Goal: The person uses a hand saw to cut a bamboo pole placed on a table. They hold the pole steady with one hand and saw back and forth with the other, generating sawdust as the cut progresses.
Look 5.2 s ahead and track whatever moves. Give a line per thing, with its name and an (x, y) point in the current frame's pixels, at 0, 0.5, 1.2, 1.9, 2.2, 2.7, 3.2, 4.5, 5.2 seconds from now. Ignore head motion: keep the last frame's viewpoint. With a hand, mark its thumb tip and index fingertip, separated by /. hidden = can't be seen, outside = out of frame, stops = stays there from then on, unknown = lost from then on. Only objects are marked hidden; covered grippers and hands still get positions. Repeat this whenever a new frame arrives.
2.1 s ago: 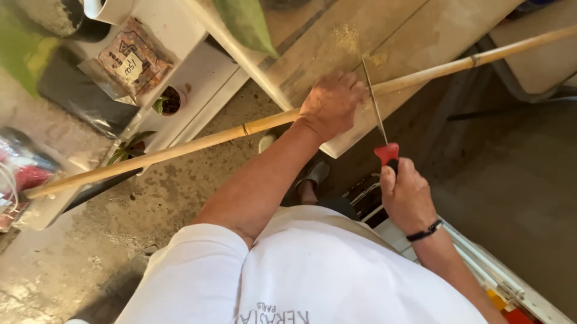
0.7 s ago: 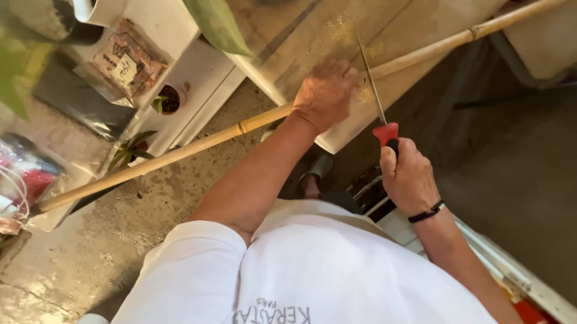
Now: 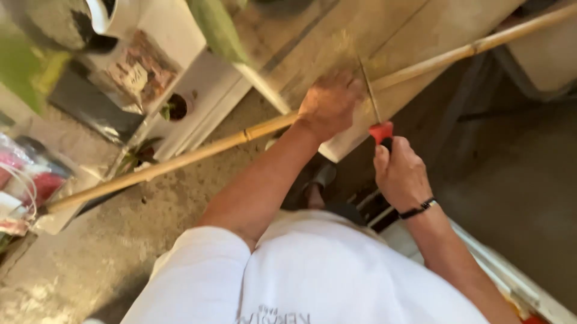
hand saw with red and black handle: (381, 131) (386, 144) (380, 122) (389, 148) (377, 125) (385, 138) (382, 128) (376, 116) (404, 133)
right hand: (380, 147)/(391, 148) (385, 162)/(396, 165) (381, 137)/(392, 139) (387, 166)/(399, 169) (378, 141)/(387, 143) (385, 155)/(395, 156) (381, 142)/(391, 149) (375, 132)/(386, 135) (404, 154)/(409, 150)

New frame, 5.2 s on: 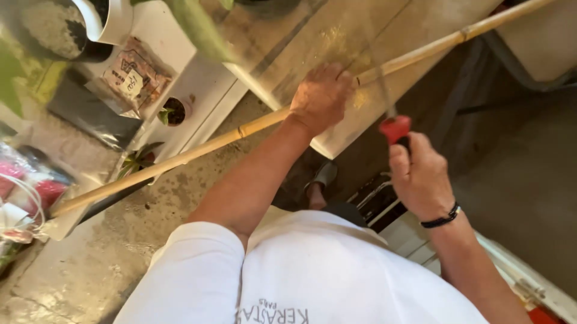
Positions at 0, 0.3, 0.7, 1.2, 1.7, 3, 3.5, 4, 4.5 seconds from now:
hand saw with red and black handle: (395, 127) (392, 139) (390, 146) (378, 148) (373, 133) (372, 132) (363, 124) (364, 123) (369, 133)
left hand: (346, 91)/(343, 84) (340, 99)/(341, 86) (340, 101)/(336, 86) (347, 98)/(340, 90) (345, 99)/(342, 92) (342, 99)/(344, 94) (334, 101)/(339, 97) (334, 101)/(340, 95) (339, 99)/(339, 95)
right hand: (396, 148)/(401, 144) (392, 156)/(399, 151) (390, 162)/(394, 159) (379, 165)/(385, 161) (372, 148)/(382, 150) (371, 146)/(383, 152) (360, 136)/(375, 142) (363, 136)/(376, 143) (369, 146)/(380, 152)

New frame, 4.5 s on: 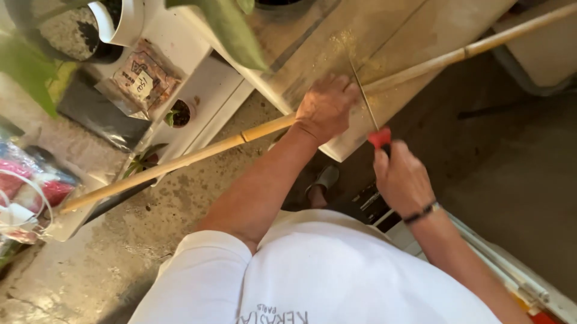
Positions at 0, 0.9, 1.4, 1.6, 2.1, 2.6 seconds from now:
hand saw with red and black handle: (380, 137) (376, 143) (370, 135) (378, 142) outside outside
long bamboo pole: (288, 121) (285, 121) (284, 120) (285, 120) (286, 119) (286, 133)
left hand: (350, 102)/(351, 98) (346, 98)/(348, 97) (347, 100)/(347, 99) (346, 99)/(348, 97) (342, 101)/(350, 90) (338, 120)/(344, 110)
right hand: (380, 150)/(389, 156) (375, 159)/(387, 160) (370, 149)/(381, 150) (377, 157)/(388, 160) (424, 33)/outside (380, 103)/(386, 86)

